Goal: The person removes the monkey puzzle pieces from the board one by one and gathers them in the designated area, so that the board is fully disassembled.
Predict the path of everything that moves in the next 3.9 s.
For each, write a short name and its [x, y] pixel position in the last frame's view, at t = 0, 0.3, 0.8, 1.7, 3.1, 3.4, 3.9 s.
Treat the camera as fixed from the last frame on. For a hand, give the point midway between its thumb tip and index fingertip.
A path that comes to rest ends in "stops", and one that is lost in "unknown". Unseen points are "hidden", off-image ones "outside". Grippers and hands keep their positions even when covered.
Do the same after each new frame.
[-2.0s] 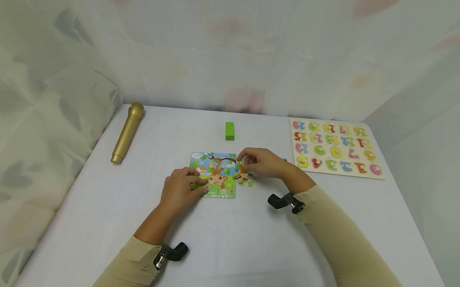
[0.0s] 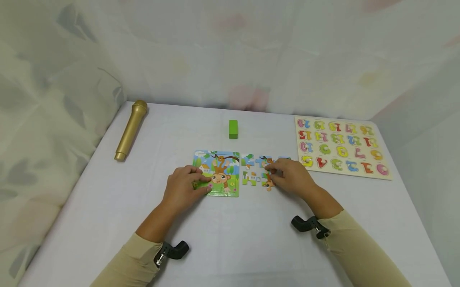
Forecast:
left hand: [204, 185] [204, 186] [204, 184] [213, 187] stops
right hand: [264, 173] [264, 170] [252, 168] [224, 167] [220, 170] stops

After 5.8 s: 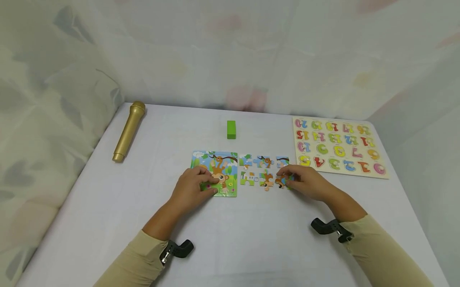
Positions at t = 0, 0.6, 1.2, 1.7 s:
right hand: [278, 180] [278, 179] [277, 179] [268, 176]

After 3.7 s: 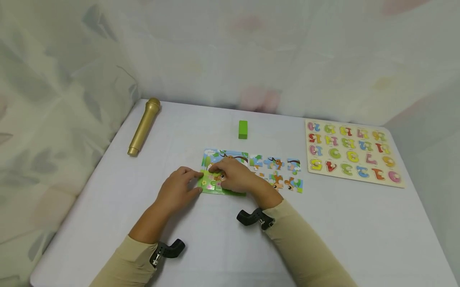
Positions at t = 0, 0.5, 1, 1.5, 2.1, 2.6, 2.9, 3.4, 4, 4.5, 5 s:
green corner jigsaw piece with flowers: [208, 185] [207, 184] [207, 182] [215, 181] [235, 182] [251, 193] [254, 196] stops
left hand: [195, 183] [195, 182] [195, 182] [195, 182] [194, 182] [195, 183] [195, 183] [195, 183] [195, 183] [196, 182] [206, 181]
right hand: [210, 176] [206, 176] [205, 173] [211, 172] [232, 173] [249, 186] [253, 189] [251, 192] [252, 192] [255, 178] [236, 173]

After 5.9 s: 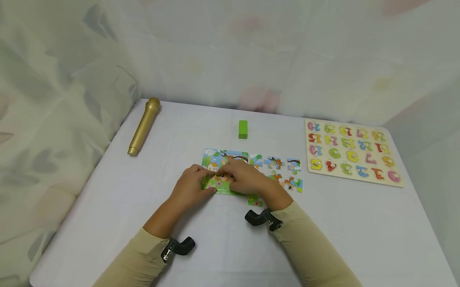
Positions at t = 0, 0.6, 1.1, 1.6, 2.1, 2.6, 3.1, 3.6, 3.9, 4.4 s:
green edge jigsaw piece with pink flower: [224, 187] [225, 186] [224, 185] [222, 182] [222, 180] [230, 179] [251, 189] [271, 199] [275, 202] [274, 202]
right hand: [220, 179] [220, 179] [220, 179] [211, 177] [214, 174] [225, 172] [244, 183] [265, 194] [269, 198] [268, 198]

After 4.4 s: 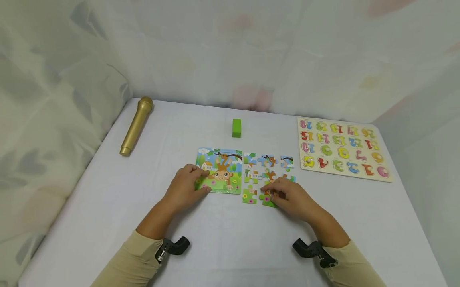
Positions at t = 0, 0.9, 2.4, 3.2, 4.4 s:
left hand: [202, 182] [203, 181] [217, 181] stops
right hand: [262, 195] [262, 196] [227, 178] [226, 180] [239, 177]

